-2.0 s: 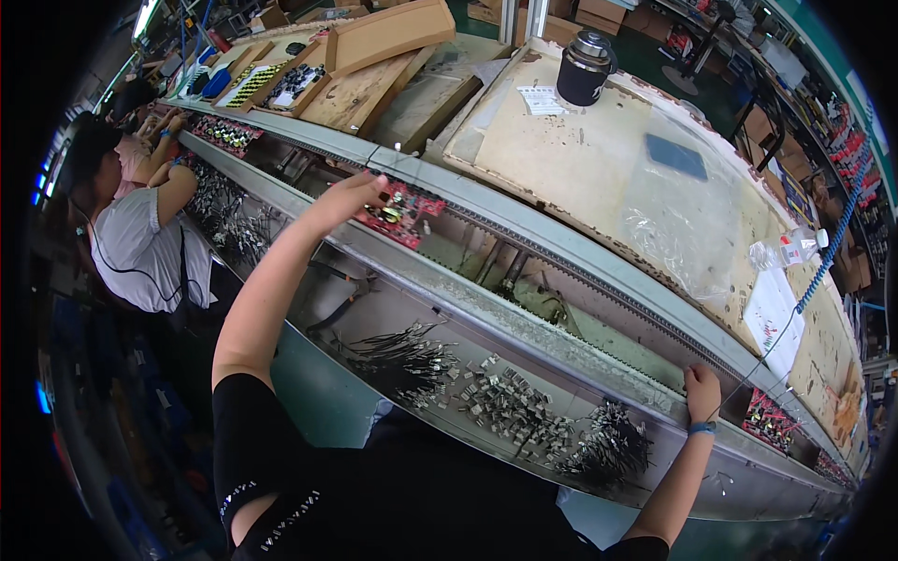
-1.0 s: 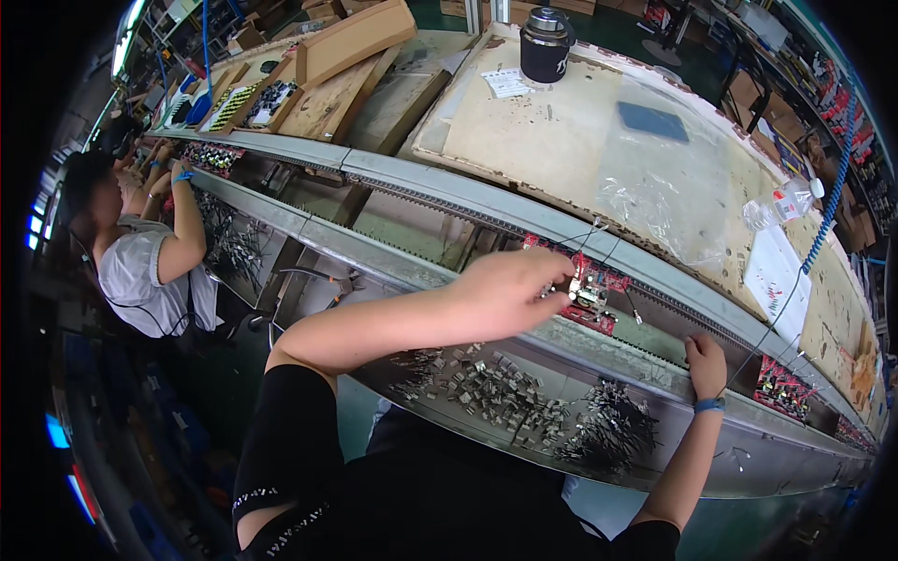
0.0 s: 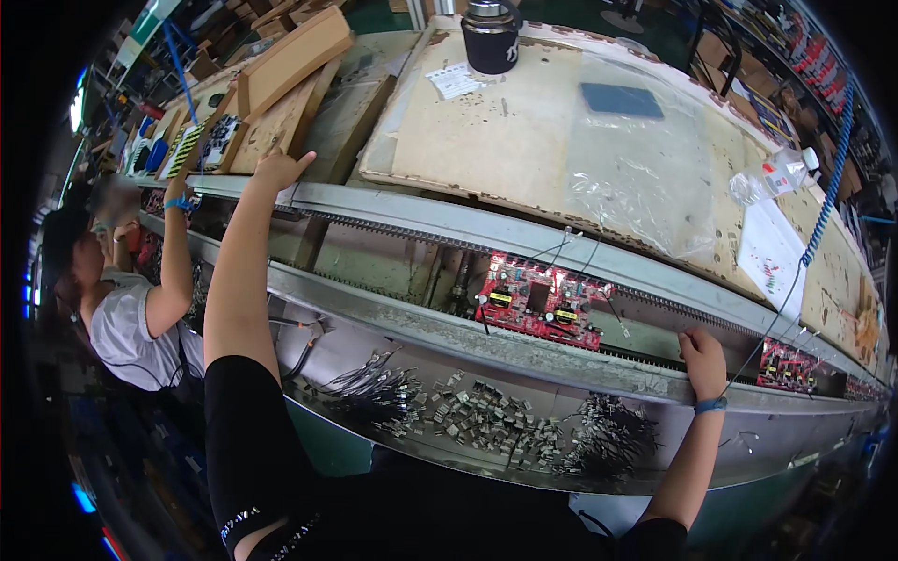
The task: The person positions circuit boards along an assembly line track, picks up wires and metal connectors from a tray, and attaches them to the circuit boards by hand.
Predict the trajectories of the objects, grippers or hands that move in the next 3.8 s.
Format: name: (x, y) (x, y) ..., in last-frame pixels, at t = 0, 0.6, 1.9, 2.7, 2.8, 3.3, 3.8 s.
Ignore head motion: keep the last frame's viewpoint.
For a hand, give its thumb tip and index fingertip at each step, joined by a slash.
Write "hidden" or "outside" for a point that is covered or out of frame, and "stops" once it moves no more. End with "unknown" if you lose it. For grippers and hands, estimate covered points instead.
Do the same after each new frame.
left hand: (315, 155)/(287, 173) (284, 144)/(290, 138) (225, 210)/(240, 212) (245, 205)/(266, 192) (238, 209)/(262, 196) (265, 208)/(279, 207) (221, 268)/(222, 271)
right hand: (683, 336)/(685, 337) (677, 331)/(679, 330) (668, 325)/(669, 329) (668, 328)/(669, 330) (665, 324)/(666, 327) (681, 330)/(683, 334) (685, 324)/(683, 326)

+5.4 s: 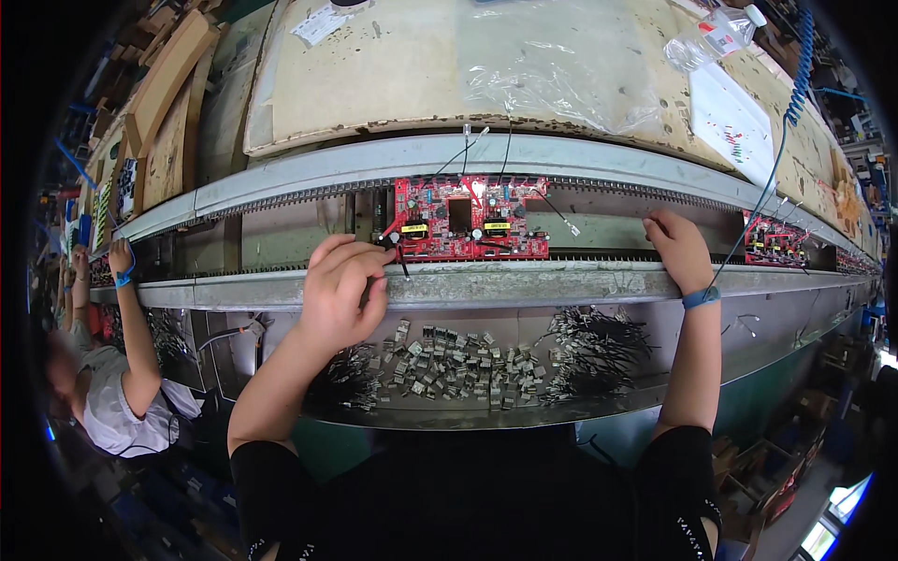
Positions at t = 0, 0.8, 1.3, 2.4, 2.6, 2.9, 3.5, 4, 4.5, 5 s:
small metal connector: hidden hidden hidden hidden hidden hidden hidden (496, 347) (567, 252) (563, 246)
left hand: (378, 278)/(380, 269) (382, 274)/(391, 256) (380, 264)/(392, 247) (386, 268)/(395, 248) (385, 266)/(393, 247) (382, 265)/(391, 245) (413, 344)/(418, 333) (414, 348)/(423, 334) (405, 340)/(420, 325) (409, 341)/(418, 329)
right hand: (649, 221)/(651, 218) (646, 212)/(649, 211) (640, 206)/(641, 208) (643, 206)/(644, 207) (646, 207)/(647, 208) (661, 205)/(660, 195) (494, 345)/(498, 326) (507, 351)/(492, 341) (579, 259)/(567, 241) (576, 253)/(574, 244)

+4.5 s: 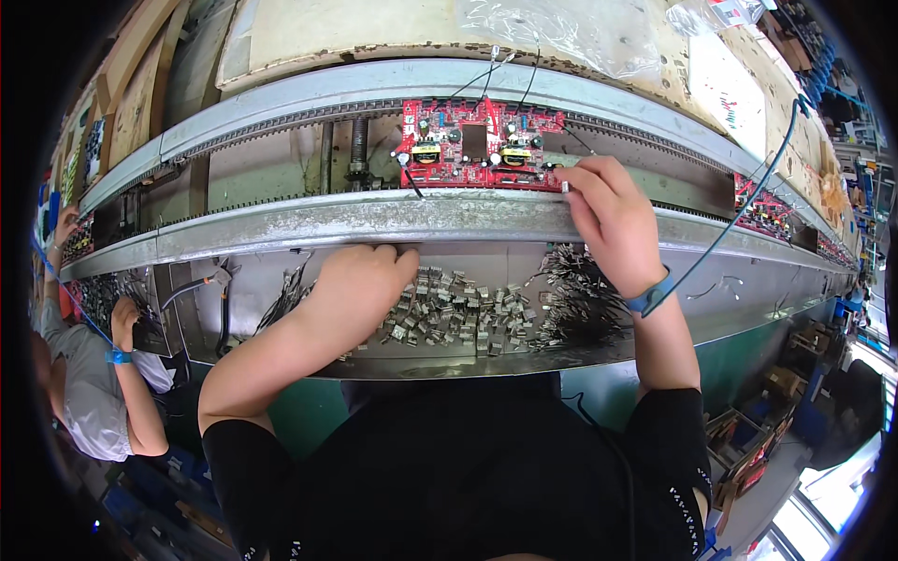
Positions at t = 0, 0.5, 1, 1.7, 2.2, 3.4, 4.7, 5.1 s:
small metal connector: hidden hidden hidden (465, 337) (467, 280) hidden (479, 176) (479, 176)
left hand: (383, 283)/(400, 265) (388, 283)/(398, 269) (397, 298)/(406, 281) (460, 355)/(454, 336) (452, 292)/(450, 302) (442, 312)/(443, 329) (342, 194)/(347, 184) (372, 146)/(375, 148)
right hand: (576, 195)/(565, 174) (571, 190)/(570, 180) (577, 193)/(565, 182) (484, 332)/(470, 322) (482, 286)/(471, 271) (496, 177)/(495, 169) (611, 162)/(603, 147) (604, 169)/(596, 157)

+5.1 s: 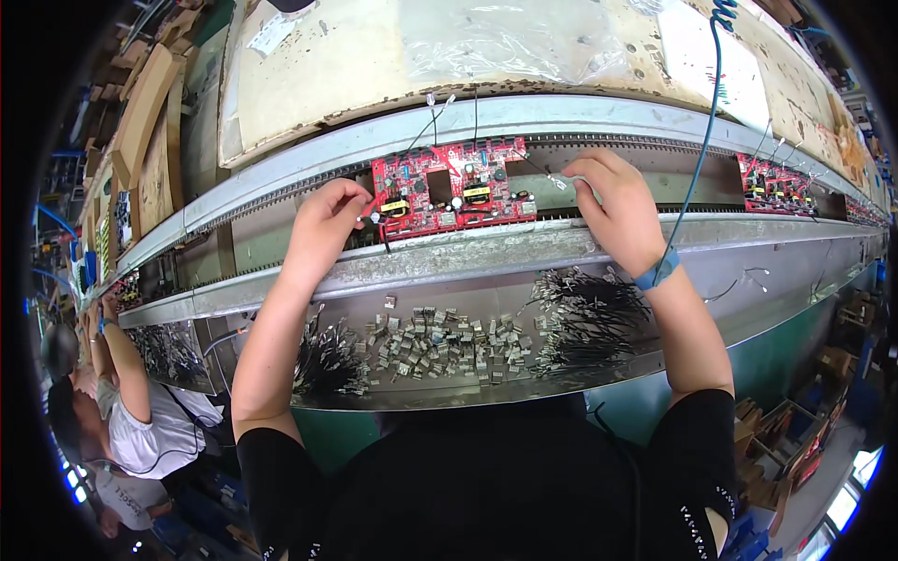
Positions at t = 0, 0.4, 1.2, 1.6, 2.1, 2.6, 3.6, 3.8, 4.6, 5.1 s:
left hand: (363, 200)/(367, 201) (377, 203)/(377, 207) (388, 211)/(390, 212) (389, 214)/(389, 214) (389, 216)/(386, 216) (383, 215)/(382, 217) (391, 206)/(389, 213) (389, 197)/(390, 203) (311, 356)/(300, 342) (297, 360)/(291, 355)
right hand: (584, 183)/(574, 172) (579, 198)/(569, 187) (562, 221)/(540, 184) (563, 223)/(541, 192) (565, 224)/(543, 192) (561, 224)/(539, 192) (559, 219)/(541, 191) (556, 213)/(540, 186) (572, 200)/(563, 186) (618, 289)/(616, 282)

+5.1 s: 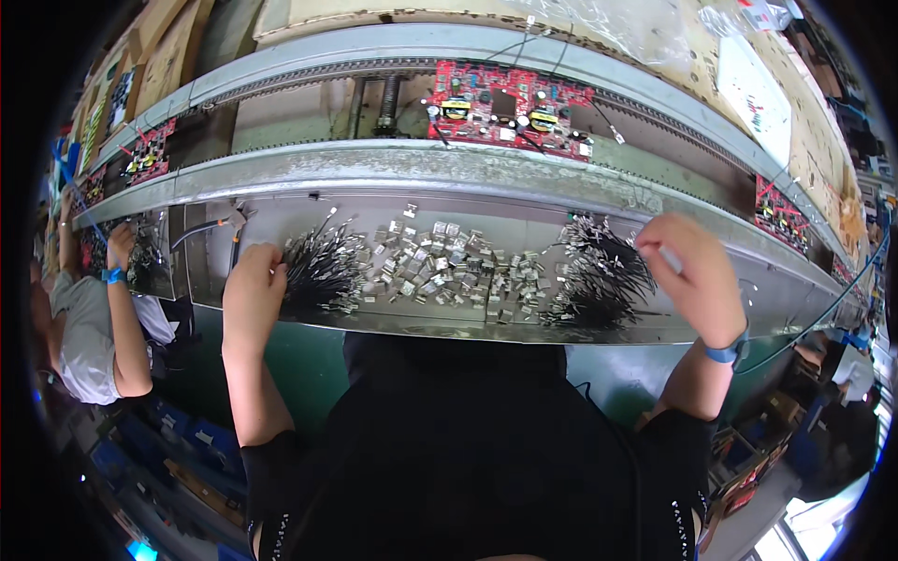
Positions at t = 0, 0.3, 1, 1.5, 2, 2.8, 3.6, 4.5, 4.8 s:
black wire with white terminal: hidden hidden (266, 250) (287, 143) (441, 60) (454, 73) (457, 78) (457, 55) (457, 55)
black wire with metal terminal: hidden hidden hidden hidden (436, 41) (450, 58) (457, 68) (464, 101) (467, 102)
black wire with metal terminal: hidden hidden hidden hidden hidden (630, 158) (600, 97) stops
left hand: (279, 266)/(274, 260) (276, 266)/(270, 260) (265, 260)/(258, 257) (294, 134)/(293, 138) (439, 57)/(436, 59) (454, 71)/(447, 76) (450, 80)/(452, 82) (468, 113)/(480, 109) (468, 115)/(476, 111)
right hand: (650, 252)/(649, 245) (602, 316)/(607, 304) (602, 315)/(605, 311) (600, 323)/(606, 314) (602, 313)/(607, 304) (625, 169)/(633, 168) (588, 105)/(600, 100) stops

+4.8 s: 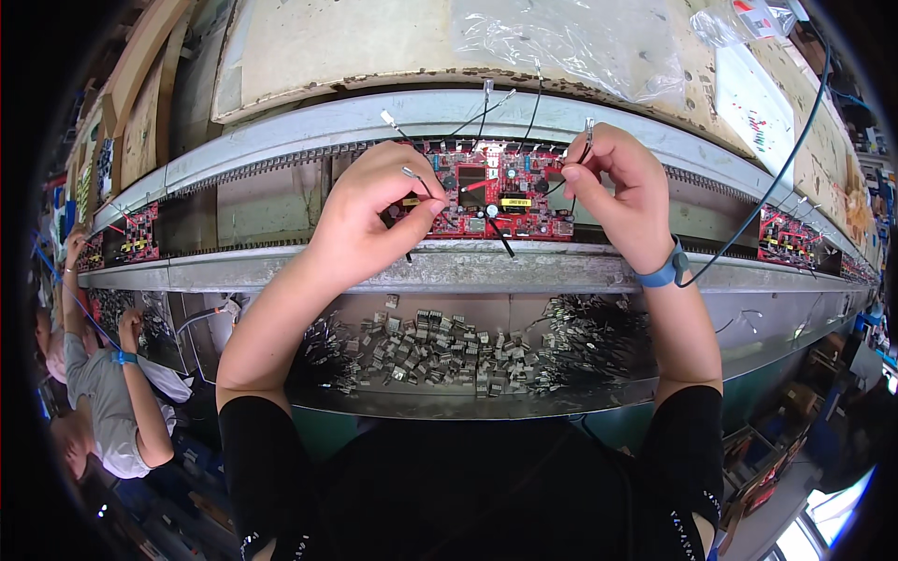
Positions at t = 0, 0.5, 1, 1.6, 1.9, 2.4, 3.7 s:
black wire with metal terminal: (581, 160) (569, 162) (561, 165) (544, 177) (519, 166) stops
left hand: (430, 202)/(437, 201) (435, 205)/(438, 200) (439, 206)/(438, 201) (439, 206)/(438, 201) (437, 206)/(436, 200) (439, 208)/(434, 198) (387, 149)/(386, 158)
right hand: (568, 170)/(573, 163) (559, 173)/(573, 166) (551, 178)/(570, 170) (547, 188)/(564, 178) (543, 191)/(554, 173) (546, 192)/(560, 181) (602, 132)/(584, 154)

